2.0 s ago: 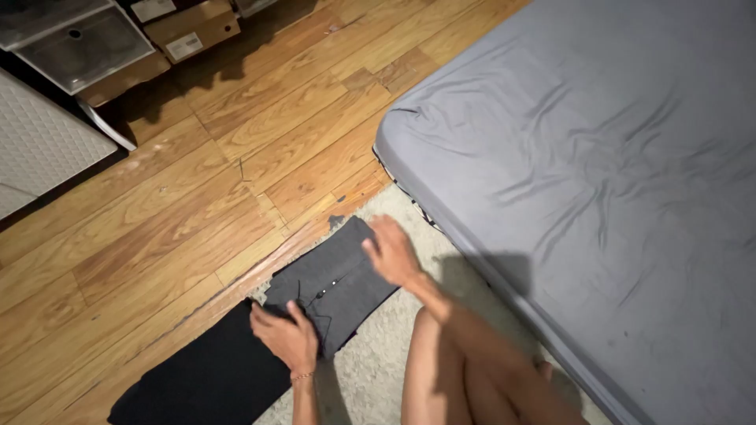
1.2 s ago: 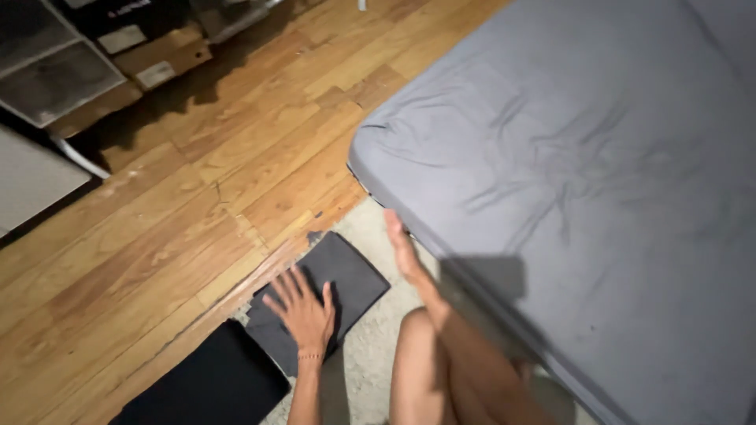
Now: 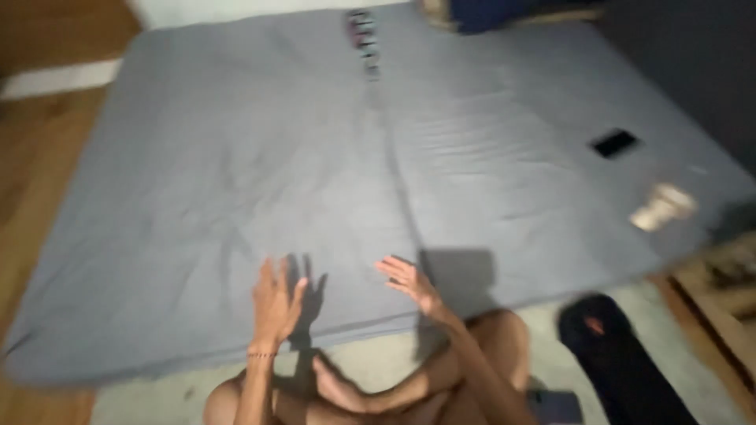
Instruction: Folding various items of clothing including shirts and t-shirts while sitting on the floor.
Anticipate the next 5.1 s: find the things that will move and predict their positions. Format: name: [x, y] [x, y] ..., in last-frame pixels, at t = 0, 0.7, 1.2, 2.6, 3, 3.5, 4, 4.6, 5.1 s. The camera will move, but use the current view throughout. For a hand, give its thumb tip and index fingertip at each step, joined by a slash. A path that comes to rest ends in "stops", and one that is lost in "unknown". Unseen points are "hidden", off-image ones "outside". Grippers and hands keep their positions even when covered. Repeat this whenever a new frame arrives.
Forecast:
black buttoned polo shirt: [597, 334] [597, 334] [597, 334] [597, 334] [597, 334] [638, 362] [624, 280] [336, 241] [329, 252]
folded black t-shirt: [634, 390] [638, 361] [661, 362] outside outside outside outside hidden hidden
left hand: [303, 281]/[282, 258] [658, 277]/[671, 249] [583, 258]/[597, 231] outside outside [569, 342]/[579, 328] [474, 288]/[482, 298] [256, 259]/[302, 223] [254, 272]/[281, 256]
right hand: [409, 279]/[388, 258] [652, 382]/[676, 398] [699, 379]/[695, 390] outside outside [680, 397]/[688, 395] [628, 253]/[627, 245] [397, 238]/[379, 237] [376, 243]/[361, 239]

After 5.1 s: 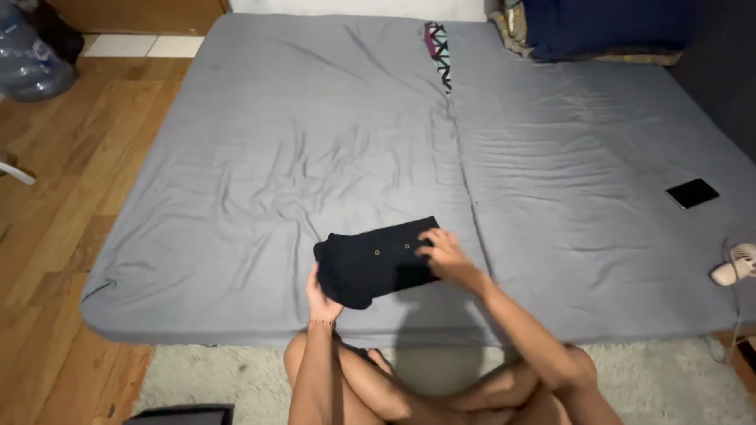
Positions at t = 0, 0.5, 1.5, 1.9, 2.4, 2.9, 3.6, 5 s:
black buttoned polo shirt: [378, 260] [399, 257] [404, 271] [413, 266] [414, 265] [414, 264] [440, 241] [426, 223]
left hand: [308, 264]/[335, 254] [339, 268]/[357, 258] [276, 261]/[279, 262] [341, 265]/[339, 247] [332, 237]/[329, 229] [330, 187]/[327, 181] [348, 150]/[355, 130] [334, 218]/[331, 218]
right hand: [432, 262]/[418, 254] [370, 261]/[371, 237] [560, 268]/[546, 257] [504, 289]/[507, 262] [519, 294]/[520, 283] [531, 262]/[525, 255] [536, 190]/[529, 186] [510, 260]/[509, 235]

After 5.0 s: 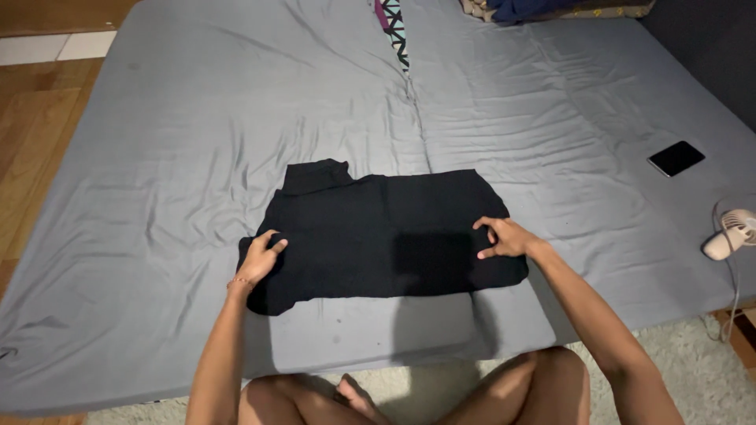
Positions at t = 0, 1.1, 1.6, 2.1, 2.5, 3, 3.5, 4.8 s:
black buttoned polo shirt: [384, 236] [382, 235] [377, 232] [382, 229] [379, 231] [379, 234] [380, 239] [398, 304]
left hand: [285, 241]/[283, 240] [281, 261]/[282, 257] [276, 246]/[276, 239] [271, 266]/[262, 260] [272, 283]/[258, 276] [291, 268]/[270, 259] [274, 287]/[259, 301] outside
right hand: [481, 258]/[477, 230] [432, 261]/[425, 233] [476, 262]/[471, 240] [507, 242]/[512, 245] [510, 262]/[518, 254] [499, 257]/[510, 240] [508, 264]/[504, 251] [553, 353]/[546, 339]

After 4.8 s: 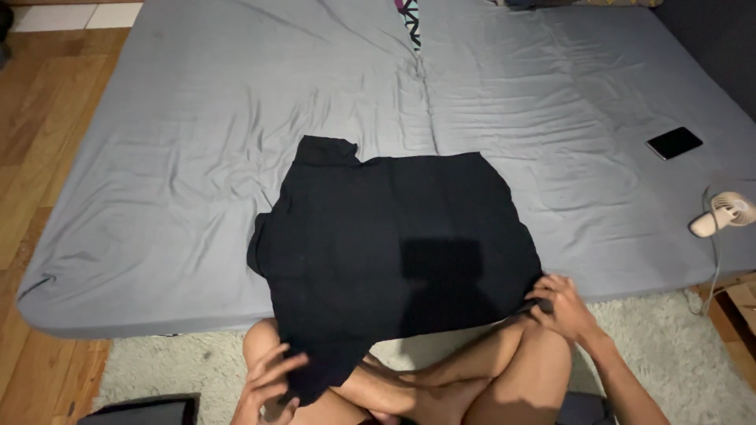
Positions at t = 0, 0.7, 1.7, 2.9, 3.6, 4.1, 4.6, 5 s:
black buttoned polo shirt: [396, 250] [397, 217] [397, 212] [392, 213] [393, 220] [405, 217] [396, 218] [399, 218]
left hand: [300, 396]/[283, 381] [292, 233]/[285, 227] [270, 276]/[255, 271] [276, 280]/[255, 277] [281, 225]/[274, 227] [313, 203]/[301, 203] [295, 252]/[294, 241] [294, 255]/[291, 230]
right hand: [536, 308]/[530, 296] [513, 233]/[527, 216] [532, 248]/[536, 228] [530, 253]/[541, 235] [449, 219]/[458, 208] [359, 211]/[366, 203] [363, 259]/[365, 246] [360, 254]/[362, 237]

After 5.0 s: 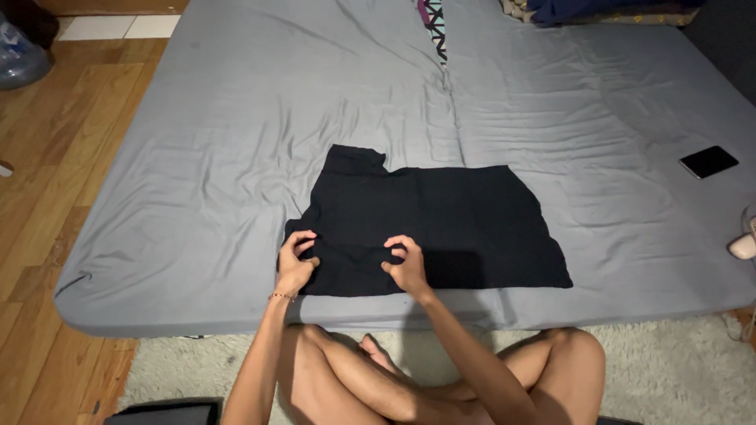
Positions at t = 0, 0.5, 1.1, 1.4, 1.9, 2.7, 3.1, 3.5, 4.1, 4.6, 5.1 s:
left hand: [316, 261]/[314, 236] [326, 256]/[324, 236] [323, 259]/[317, 245] [330, 272]/[328, 248] [322, 284]/[325, 243] [317, 260]/[307, 246] [313, 258]/[310, 249] [307, 255]/[314, 240] [294, 268]/[295, 267] [297, 282]/[284, 262] [290, 301]/[277, 280]
right hand: [383, 264]/[386, 247] [380, 261]/[381, 247] [378, 262]/[377, 256] [377, 266]/[380, 257] [378, 281]/[383, 251] [519, 278]/[523, 261] [541, 269]/[549, 256] [548, 261]/[541, 250] [565, 281]/[566, 245] [567, 278]/[577, 255] [568, 296]/[582, 270]

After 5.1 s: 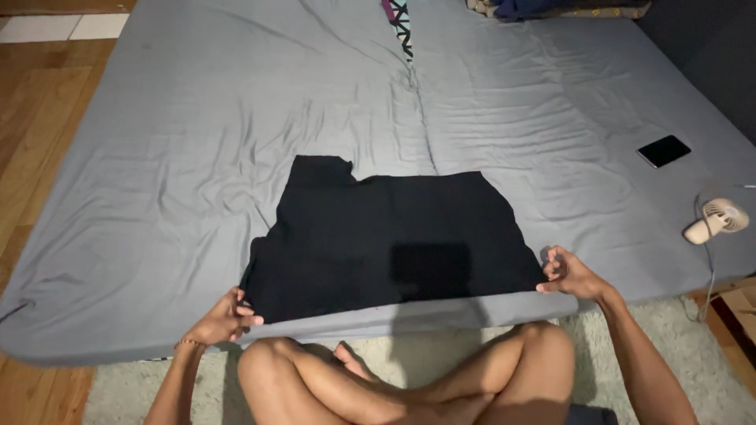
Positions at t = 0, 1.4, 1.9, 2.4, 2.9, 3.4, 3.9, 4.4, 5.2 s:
black buttoned polo shirt: [392, 241] [384, 237] [381, 271] [380, 266] [380, 268] stops
left hand: [261, 321]/[247, 299] [284, 189]/[279, 184] [269, 278]/[249, 276] [267, 263]/[246, 252] [267, 257]/[252, 250] [274, 265]/[280, 254] [268, 259]/[267, 240] [268, 262]/[267, 233] [261, 254]/[262, 236]
right hand: [540, 290]/[551, 263] [493, 184]/[494, 180] [494, 254]/[513, 245] [495, 254]/[530, 239] [502, 255]/[513, 240] [494, 243]/[488, 239] [501, 244]/[494, 227] [507, 249]/[500, 223] [512, 244]/[504, 215]

